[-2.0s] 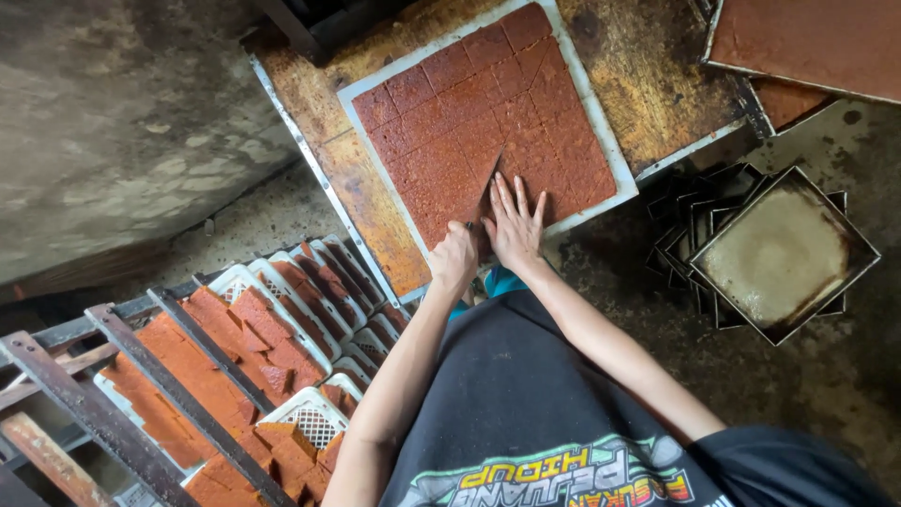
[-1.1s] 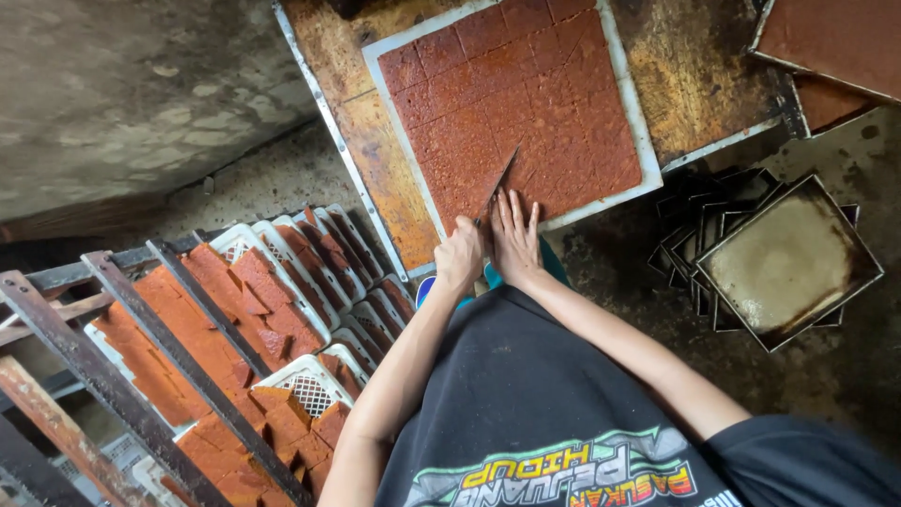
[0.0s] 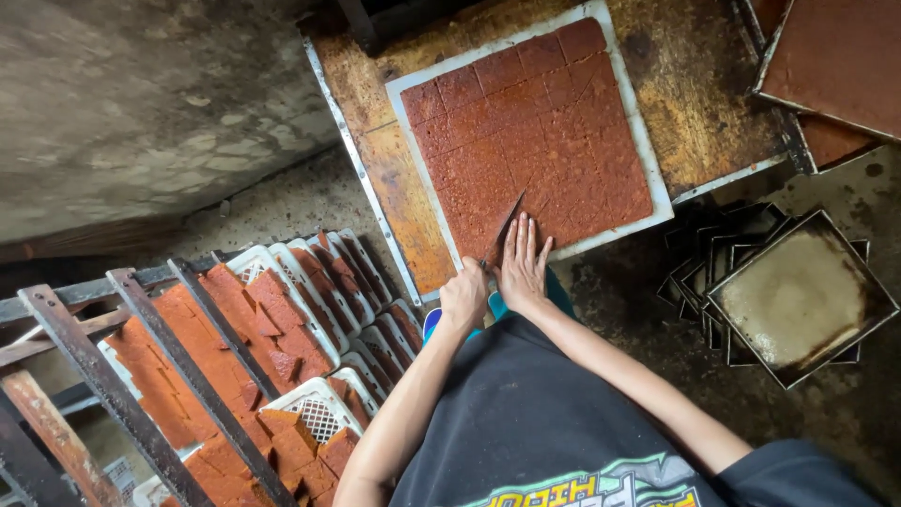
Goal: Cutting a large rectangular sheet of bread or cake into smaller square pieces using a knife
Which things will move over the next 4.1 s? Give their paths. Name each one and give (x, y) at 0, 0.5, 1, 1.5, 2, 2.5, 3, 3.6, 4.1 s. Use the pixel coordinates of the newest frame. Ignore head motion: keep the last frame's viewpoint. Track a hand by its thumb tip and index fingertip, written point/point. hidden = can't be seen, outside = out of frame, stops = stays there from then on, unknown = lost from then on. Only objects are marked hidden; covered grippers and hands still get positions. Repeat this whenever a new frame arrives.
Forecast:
kitchen knife: (498, 237) (487, 258) (476, 272) (475, 270) (480, 273) (472, 285) (467, 292) (473, 283) (477, 253)
left hand: (481, 271)/(472, 272) (472, 294)/(460, 294) (454, 311)/(445, 309) (455, 304)/(447, 302) (453, 312)/(454, 310) (443, 325)/(442, 320) (436, 333)/(436, 328) (444, 321)/(441, 315) (472, 294)/(455, 293)

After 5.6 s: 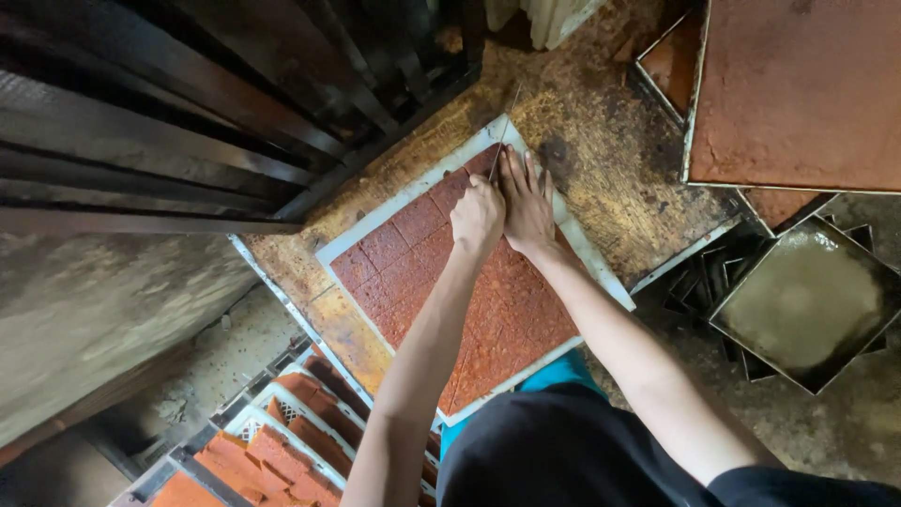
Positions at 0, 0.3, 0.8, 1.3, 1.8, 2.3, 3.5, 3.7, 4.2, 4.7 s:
kitchen knife: (498, 152) (496, 161) (493, 168) (485, 192) (486, 200) (481, 219) (478, 242) (476, 246) (471, 257) (465, 277)
left hand: (496, 186)/(480, 191) (493, 190)/(470, 183) (473, 208)/(463, 198) (470, 239)/(460, 235) (473, 237)/(470, 238) (469, 256)/(457, 249) (479, 274)/(449, 265) (471, 275)/(447, 268) (456, 290)/(452, 289) (458, 307)/(447, 308)
right hand: (496, 197)/(501, 154) (498, 192)/(502, 155) (495, 185)/(504, 150) (498, 173)/(508, 136) (485, 267)/(482, 218) (490, 265)/(483, 222) (475, 285)/(479, 248) (477, 285)/(481, 248) (470, 322)/(467, 281) (471, 321)/(465, 283)

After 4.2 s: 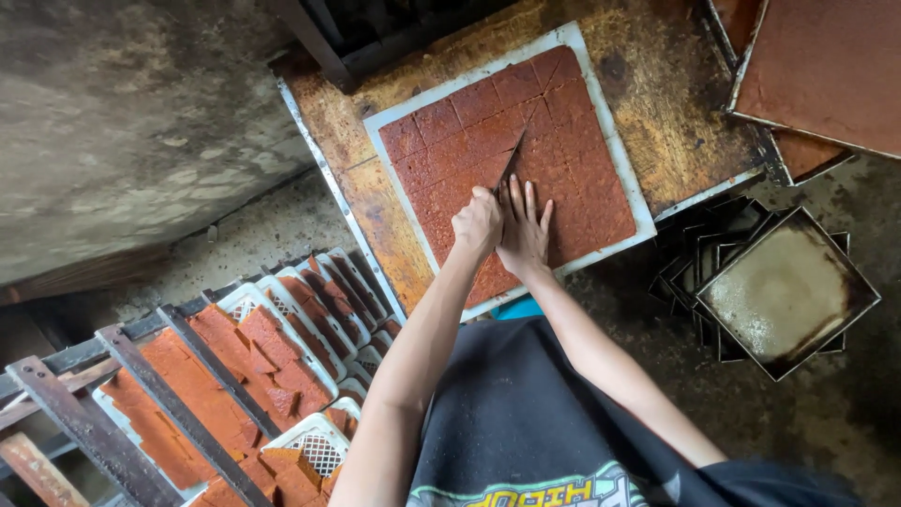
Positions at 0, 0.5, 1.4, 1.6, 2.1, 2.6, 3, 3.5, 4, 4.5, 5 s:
kitchen knife: (507, 169) (495, 191) (476, 226) (478, 226) (472, 238) (460, 262) (457, 264) (442, 291) (442, 292) (441, 269) (444, 238)
left hand: (486, 199)/(481, 200) (482, 220)/(471, 219) (457, 264)/(449, 253) (468, 256)/(454, 258) (459, 270)/(447, 266) (438, 301)/(432, 290) (437, 306)/(428, 292) (415, 342)/(415, 337) (415, 340)/(411, 327) (437, 313)/(426, 313) (452, 284)/(446, 283)
right hand: (498, 226)/(503, 184) (498, 228)/(502, 185) (490, 221)/(501, 183) (475, 251)/(493, 208) (468, 267)/(482, 220) (467, 266)/(482, 219) (464, 264)/(481, 219) (465, 262)/(480, 217) (464, 265)/(480, 220) (460, 263)/(478, 219) (472, 306)/(470, 241)

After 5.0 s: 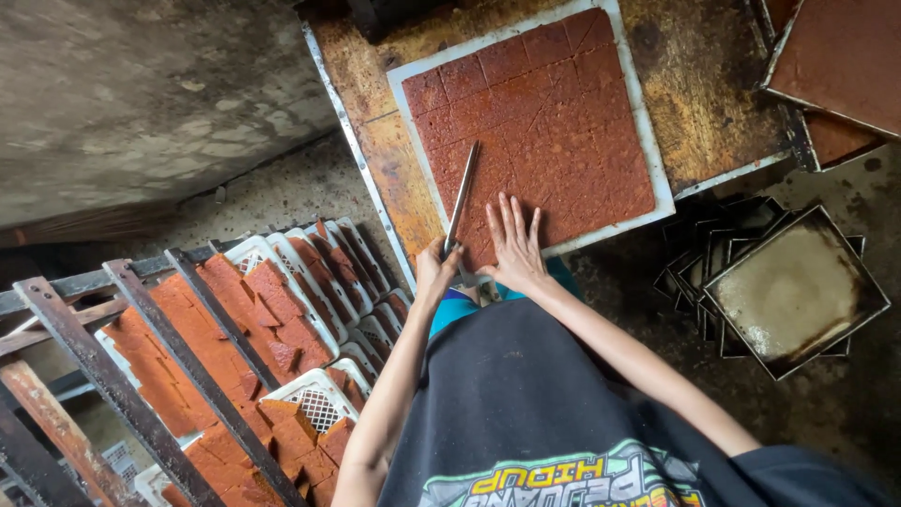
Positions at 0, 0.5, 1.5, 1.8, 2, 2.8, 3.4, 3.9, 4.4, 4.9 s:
kitchen knife: (459, 201) (455, 208) (548, 40) (541, 60) (536, 73) (523, 97) (503, 130) (496, 146) (484, 168) (482, 163)
left hand: (464, 249)/(457, 247) (458, 253)/(453, 260) (535, 74)/(523, 79) (519, 97)/(509, 83) (509, 112)/(503, 97) (498, 136)/(488, 120) (478, 164)/(470, 149) (477, 181)/(470, 180) (461, 203)/(455, 195) (460, 198)/(460, 196)
right hand: (482, 273)/(487, 204) (480, 277)/(492, 203) (563, 88)/(556, 30) (544, 74)/(560, 28) (544, 70)/(562, 23) (521, 118)/(537, 69) (523, 116)/(541, 69) (498, 186)/(501, 140) (489, 177)/(502, 135) (473, 229)/(472, 184)

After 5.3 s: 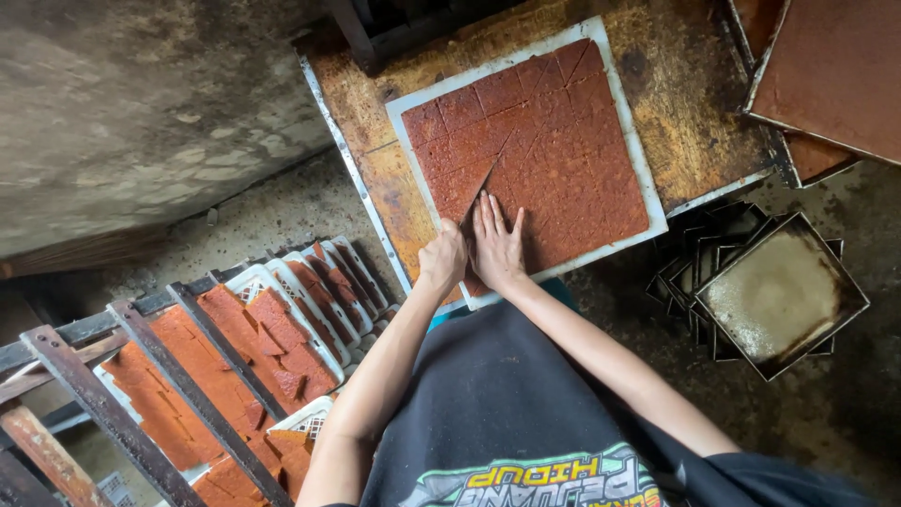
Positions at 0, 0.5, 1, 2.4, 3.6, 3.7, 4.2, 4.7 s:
kitchen knife: (476, 200) (463, 219) (458, 230) (428, 259) (506, 94) (504, 95) (497, 112) (476, 145)
left hand: (452, 241)/(447, 232) (444, 255)/(435, 237) (430, 281)/(423, 269) (428, 307)/(417, 309) (501, 117)/(483, 105) (494, 124)/(478, 110) (484, 147)/(465, 136) (455, 181)/(443, 167)
right hand: (477, 247)/(476, 205) (468, 243)/(476, 203) (459, 267)/(461, 228) (437, 232)/(448, 194) (520, 122)/(515, 79) (522, 120)/(516, 82) (505, 112)/(517, 73) (501, 107)/(515, 67)

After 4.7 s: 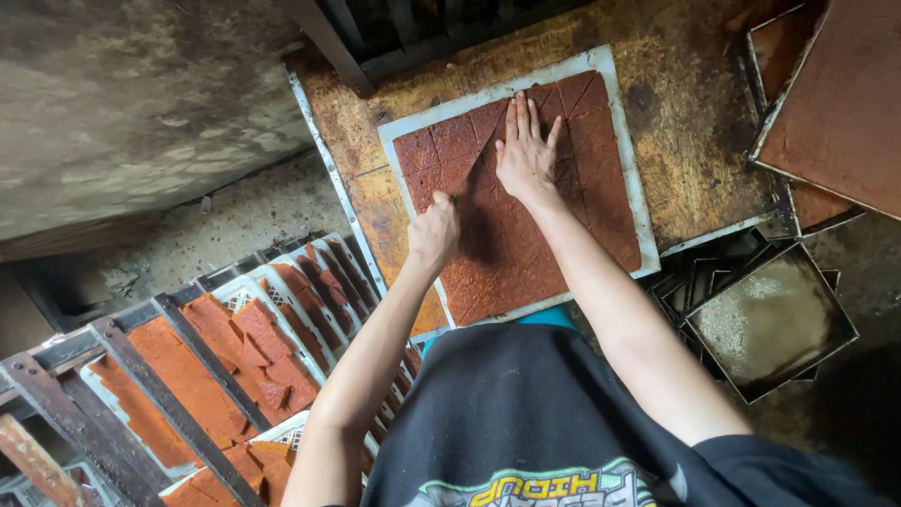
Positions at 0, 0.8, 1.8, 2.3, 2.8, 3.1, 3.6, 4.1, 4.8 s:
kitchen knife: (469, 173) (462, 185) (441, 217) (423, 242) (389, 292) (381, 299) (430, 162) (459, 134) (442, 169)
left hand: (445, 209)/(434, 193) (445, 219)/(434, 211) (422, 251)/(418, 247) (402, 282)/(395, 270) (367, 339)/(359, 339) (372, 336)/(363, 337) (430, 196)/(412, 196) (454, 159)/(440, 160) (432, 203)/(410, 202)
right hand: (496, 139)/(513, 99) (469, 241)/(457, 204) (439, 273)/(436, 240) (438, 270)/(435, 233) (438, 267)/(434, 231) (424, 247)/(426, 211) (432, 208)/(442, 161) (469, 186)/(463, 139) (449, 177)/(464, 135)

